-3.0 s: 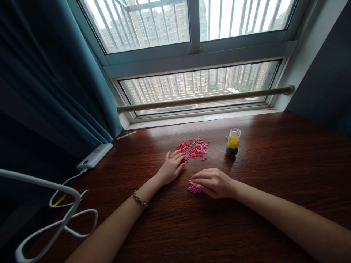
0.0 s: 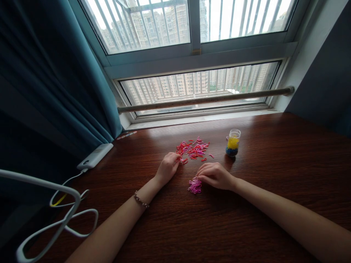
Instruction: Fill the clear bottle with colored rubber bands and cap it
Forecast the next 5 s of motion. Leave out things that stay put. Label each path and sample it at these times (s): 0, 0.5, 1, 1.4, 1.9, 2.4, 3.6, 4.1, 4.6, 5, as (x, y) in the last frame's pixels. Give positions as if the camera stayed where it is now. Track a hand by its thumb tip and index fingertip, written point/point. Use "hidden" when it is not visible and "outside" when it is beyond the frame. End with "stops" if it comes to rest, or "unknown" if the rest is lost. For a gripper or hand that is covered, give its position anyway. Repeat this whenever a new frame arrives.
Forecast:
pink rubber band: (181, 159) (190, 171) hidden hidden hidden hidden hidden hidden hidden hidden
pink rubber band: hidden hidden (207, 152) (191, 183) (191, 182) hidden hidden hidden hidden hidden
pink rubber band: hidden hidden hidden hidden hidden hidden hidden (186, 161) (198, 180) hidden
left hand: (180, 161)/(182, 160) (189, 172)/(191, 169) (190, 177)/(195, 170) (184, 161)/(186, 156) (182, 161)/(185, 157) (188, 172)/(193, 170) (183, 161)/(186, 158) (184, 165)/(187, 165) (195, 183)/(199, 182) (192, 176)/(196, 173)
right hand: (200, 179)/(198, 183) (209, 157)/(207, 157) (209, 156)/(205, 157) (198, 190)/(193, 191) (198, 188)/(193, 187) (206, 159)/(201, 155) (208, 162)/(201, 163) (203, 163)/(197, 163) (202, 161)/(200, 154) (203, 160)/(200, 153)

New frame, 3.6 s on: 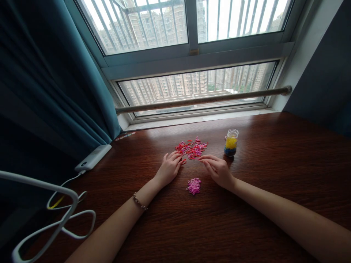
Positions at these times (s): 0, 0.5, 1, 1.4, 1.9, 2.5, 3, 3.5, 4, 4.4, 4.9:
pink rubber band: hidden (184, 161) (196, 180) hidden hidden hidden hidden hidden hidden hidden hidden
pink rubber band: hidden hidden hidden hidden hidden hidden hidden hidden hidden (202, 152) (191, 180)
left hand: (182, 162)/(184, 158) (182, 166)/(186, 166) (194, 183)/(197, 182) (190, 176)/(194, 173) (187, 166)/(188, 154) (186, 166)/(187, 156) (183, 165)/(185, 157) (192, 183)/(196, 183) (193, 185)/(196, 186) (189, 174)/(193, 168) (188, 167)/(191, 158)
right hand: (206, 162)/(199, 163) (201, 164)/(195, 163) (201, 161)/(198, 154) (201, 160)/(199, 153) (202, 159)/(199, 152) (205, 161)/(198, 157) (201, 166)/(196, 169) (201, 160)/(197, 156) (201, 160)/(198, 155) (206, 156)/(200, 153) (197, 186)/(193, 186)

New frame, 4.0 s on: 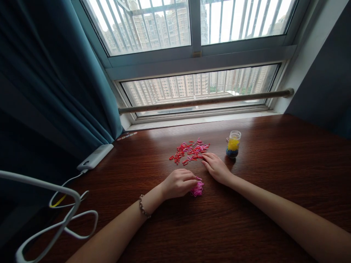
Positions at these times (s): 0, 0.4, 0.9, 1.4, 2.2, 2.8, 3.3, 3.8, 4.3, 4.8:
pink rubber band: hidden (205, 153) (194, 181) (196, 178) hidden hidden hidden hidden hidden hidden
pink rubber band: hidden hidden hidden hidden hidden hidden hidden hidden (204, 149) (192, 171)
left hand: (196, 186)/(199, 187) (191, 175)/(195, 169) (191, 168)/(193, 159) (190, 167)/(192, 159) (195, 186)/(201, 185) (185, 165)/(189, 160) (188, 159)/(190, 150) (187, 158)/(190, 153) (184, 155)/(187, 153) (183, 156)/(185, 155)
right hand: (203, 161)/(200, 156) (209, 157)/(202, 154) (200, 187)/(196, 187) (200, 181)/(197, 183) (205, 163)/(201, 167) (202, 156)/(199, 150) (202, 157)/(199, 151) (203, 156)/(199, 151) (205, 152)/(202, 154) (193, 172)/(192, 170)

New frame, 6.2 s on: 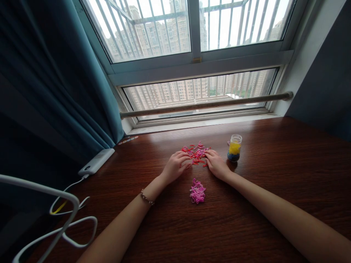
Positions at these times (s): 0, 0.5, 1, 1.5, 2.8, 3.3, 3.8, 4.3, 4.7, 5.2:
pink rubber band: hidden hidden hidden hidden hidden hidden hidden hidden (203, 155) (197, 174)
left hand: (191, 164)/(193, 160) (189, 164)/(189, 155) (187, 163)/(189, 154) (198, 177)/(201, 176) (191, 166)/(193, 155) (191, 166)/(192, 156) (190, 166)/(192, 156) (190, 166)/(193, 156) (187, 163)/(190, 156) (185, 161)/(188, 163)
right hand: (206, 158)/(203, 154) (198, 172)/(202, 180) (199, 167)/(200, 175) (204, 158)/(202, 153) (208, 156)/(205, 156) (206, 158)/(205, 153) (207, 155)/(204, 156) (208, 156)/(204, 156) (206, 156)/(202, 160) (198, 172)/(200, 183)

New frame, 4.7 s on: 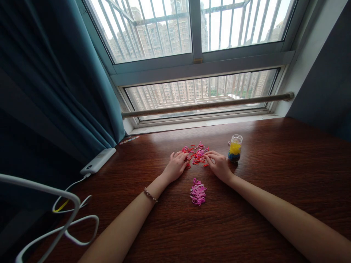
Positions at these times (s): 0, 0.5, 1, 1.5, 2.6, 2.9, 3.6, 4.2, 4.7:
pink rubber band: (204, 155) (197, 174) hidden hidden hidden hidden hidden hidden hidden
pink rubber band: hidden hidden (189, 156) (187, 161) (197, 170) (203, 183) hidden hidden hidden
left hand: (188, 162)/(190, 156) (186, 161)/(188, 163) (184, 161)/(190, 156) (185, 162)/(188, 163) (197, 171)/(198, 172) (203, 185)/(204, 186) (192, 168)/(197, 163) (190, 165)/(193, 166) (188, 164)/(191, 161)
right hand: (206, 156)/(203, 160) (198, 171)/(201, 183) (208, 155)/(206, 161) (203, 158)/(201, 156) (209, 152)/(206, 157) (209, 152)/(206, 157) (201, 161)/(198, 168) (205, 156)/(201, 159) (207, 154)/(202, 156)

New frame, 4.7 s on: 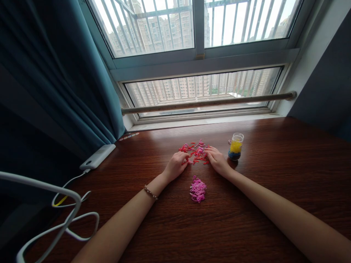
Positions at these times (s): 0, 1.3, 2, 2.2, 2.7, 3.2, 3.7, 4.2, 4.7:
pink rubber band: (205, 150) (194, 175) hidden hidden hidden hidden hidden hidden hidden
pink rubber band: hidden hidden hidden hidden (205, 148) (195, 173) hidden hidden hidden
left hand: (188, 162)/(191, 159) (188, 159)/(189, 160) (194, 160)/(194, 152) (193, 160)/(194, 153) (193, 160)/(194, 152) (186, 154)/(187, 154) (199, 177)/(205, 177) (194, 168)/(197, 164) (182, 152)/(183, 149)
right hand: (207, 152)/(202, 154) (197, 166)/(196, 177) (202, 156)/(200, 152) (203, 154)/(199, 152) (208, 150)/(203, 151) (196, 171)/(198, 181) (202, 156)/(201, 148) (200, 157)/(200, 150) (205, 153)/(202, 146)

